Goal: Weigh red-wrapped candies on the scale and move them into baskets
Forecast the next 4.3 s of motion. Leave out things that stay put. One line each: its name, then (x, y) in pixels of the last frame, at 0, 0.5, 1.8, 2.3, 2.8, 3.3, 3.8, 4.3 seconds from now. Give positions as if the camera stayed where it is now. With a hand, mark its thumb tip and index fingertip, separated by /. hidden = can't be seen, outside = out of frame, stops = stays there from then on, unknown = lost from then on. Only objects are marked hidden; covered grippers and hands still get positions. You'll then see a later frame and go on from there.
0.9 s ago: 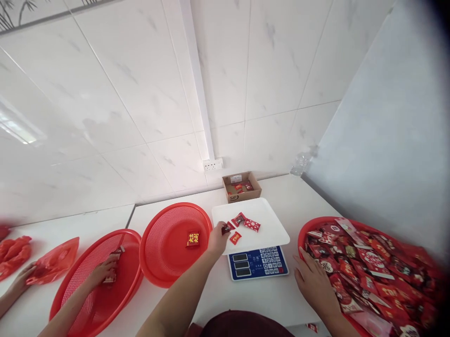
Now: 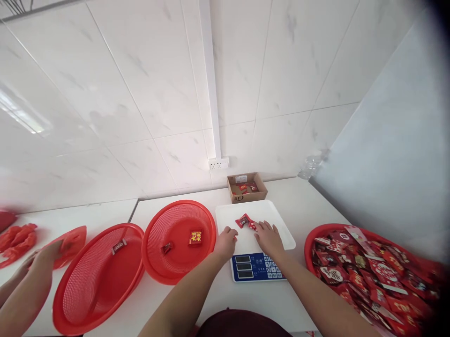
small orange-red candy: (204, 243) (188, 244) hidden (179, 242) stops
red candy packet with white dots: (252, 226) (258, 230) hidden (191, 241) stops
handful of red-wrapped candies: hidden hidden hidden hidden (449, 303) (256, 254) (238, 256) (245, 263)
left hand: (232, 238)/(238, 235) (221, 231)/(224, 223) (202, 244)/(200, 237) (236, 271)/(237, 265) (248, 272)/(247, 268) (241, 231)/(252, 235) (231, 234)/(236, 239) (233, 243)/(238, 246)
right hand: (258, 232)/(253, 224) (256, 232)/(255, 228) (325, 269)/(325, 254) (378, 299)/(377, 295) (395, 273)/(386, 274) (256, 238)/(253, 241) (268, 221)/(264, 226) (247, 249)/(244, 247)

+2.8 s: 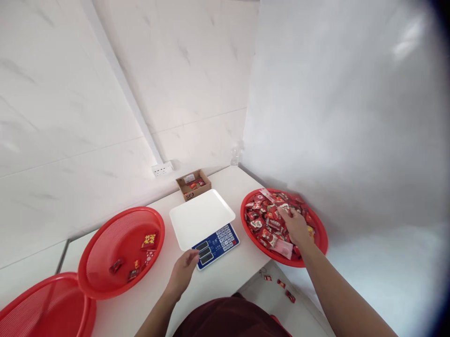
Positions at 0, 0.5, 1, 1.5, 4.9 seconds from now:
handful of red-wrapped candies: (287, 212) (199, 234) (189, 244) (195, 247) (194, 217)
left hand: (200, 254)/(201, 252) (191, 224)/(201, 223) (184, 231)/(190, 233) (188, 238)/(193, 238) (196, 303)/(209, 279)
right hand: (276, 209)/(276, 211) (201, 223)/(201, 227) (212, 207)/(212, 212) (198, 236)/(197, 236) (247, 225)/(245, 218)

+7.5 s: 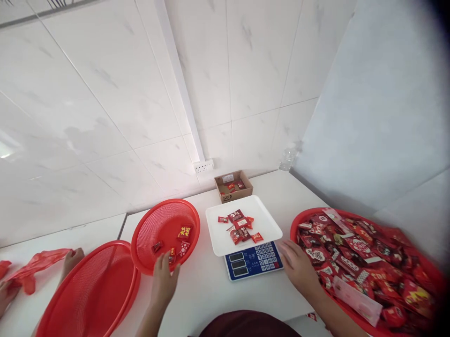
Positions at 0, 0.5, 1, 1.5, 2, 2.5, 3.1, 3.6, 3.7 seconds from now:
red plastic basket: (165, 236) (168, 240) (157, 272) (142, 313) (101, 310) (98, 305) stops
red plastic basket: (89, 293) (89, 293) (126, 248) (142, 229) (176, 239) (170, 232) stops
left hand: (176, 262)/(170, 252) (147, 261)/(132, 255) unknown
right hand: (279, 254)/(275, 244) (297, 269)/(290, 259) (297, 269)/(290, 261) (296, 269)/(290, 261) (295, 269)/(290, 261) (295, 269)/(290, 261) (294, 268)/(290, 261) (271, 250)/(267, 242) (263, 244)/(259, 237)

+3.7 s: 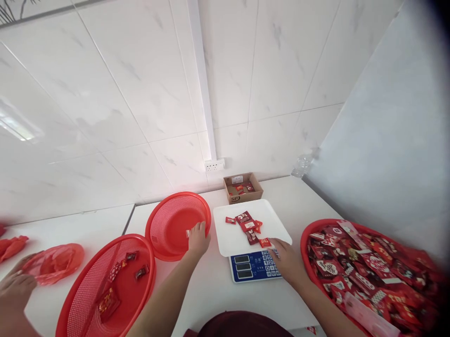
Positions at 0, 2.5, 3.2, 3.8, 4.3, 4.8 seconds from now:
handful of red-wrapped candies: (248, 226) (251, 235) (255, 233) (241, 232) (227, 262) (183, 232)
right hand: (271, 249)/(267, 241) (249, 233)/(245, 230) (245, 234)/(248, 221) (239, 228)/(237, 223) (225, 250)/(221, 241) (311, 259)/(311, 243)

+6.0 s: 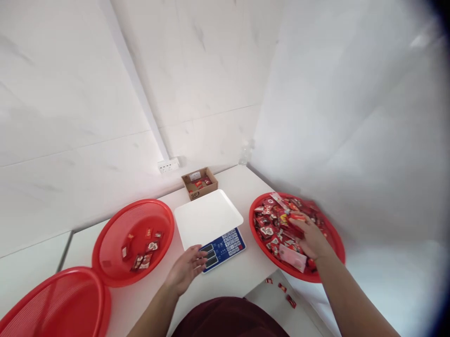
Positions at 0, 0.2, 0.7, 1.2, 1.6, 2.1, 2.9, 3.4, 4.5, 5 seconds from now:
red candy packet with yellow emblem: (290, 222) (232, 233) (194, 224) stops
small orange-red candy: hidden hidden (204, 225) (207, 236) stops
small orange-red candy: hidden hidden (219, 234) (213, 225) (212, 221) (212, 221) (212, 221) (212, 221) hidden hidden
bunch of red candies with white labels: hidden hidden hidden hidden hidden hidden (306, 223) hidden (205, 218) (204, 218)
left hand: (199, 247)/(201, 246) (216, 244)/(219, 243) (197, 225)/(194, 222) (199, 259)/(198, 257) (193, 271)/(194, 270) (203, 268)/(203, 267) (201, 272)/(201, 270) (195, 277)/(196, 274) (186, 280)/(186, 278) (186, 281)/(186, 277)
right hand: (287, 219)/(289, 214) (235, 232)/(235, 227) (215, 234)/(217, 230) (213, 225)/(214, 218) (262, 235)/(259, 225) (293, 233)/(291, 228) (298, 221)/(303, 220) unknown

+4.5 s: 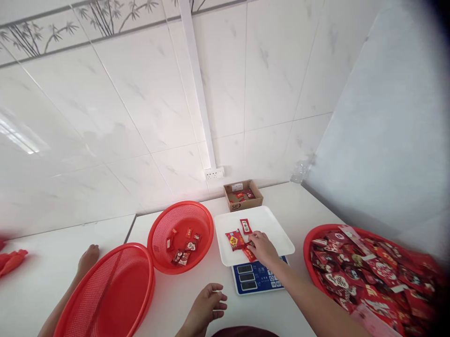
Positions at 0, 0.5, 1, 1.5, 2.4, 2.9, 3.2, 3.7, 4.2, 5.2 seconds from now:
red plastic basket: (105, 294) (105, 294) (105, 294) (105, 294) (105, 294) (105, 294) (105, 294) (105, 294) (116, 251) (181, 246)
red plastic basket: (181, 237) (181, 237) (181, 237) (181, 237) (181, 237) (181, 237) (181, 237) (184, 266) (156, 305) (104, 298)
bunch of red candies with white labels: (247, 232) (247, 232) (250, 234) (246, 233) (254, 240) stops
small red candy: hidden hidden hidden hidden (266, 317) (272, 316) (290, 314) (286, 309) (290, 316) (304, 302)
left hand: (224, 291)/(223, 289) (225, 292)/(223, 288) (226, 290)/(225, 286) (223, 292)/(222, 289) (264, 314)/(263, 315) (235, 282)/(235, 286) (174, 248)/(149, 246) (151, 270)/(145, 249) (128, 275)/(139, 255) (167, 250)/(171, 241)
right hand: (250, 245)/(246, 242) (247, 232)/(247, 232) (255, 229)/(255, 230) (247, 230)/(246, 231) (260, 322)/(262, 318) (269, 317)/(266, 313) (285, 307)/(284, 309) (279, 302)/(279, 304) (282, 309)/(283, 312) (298, 294)/(297, 294)

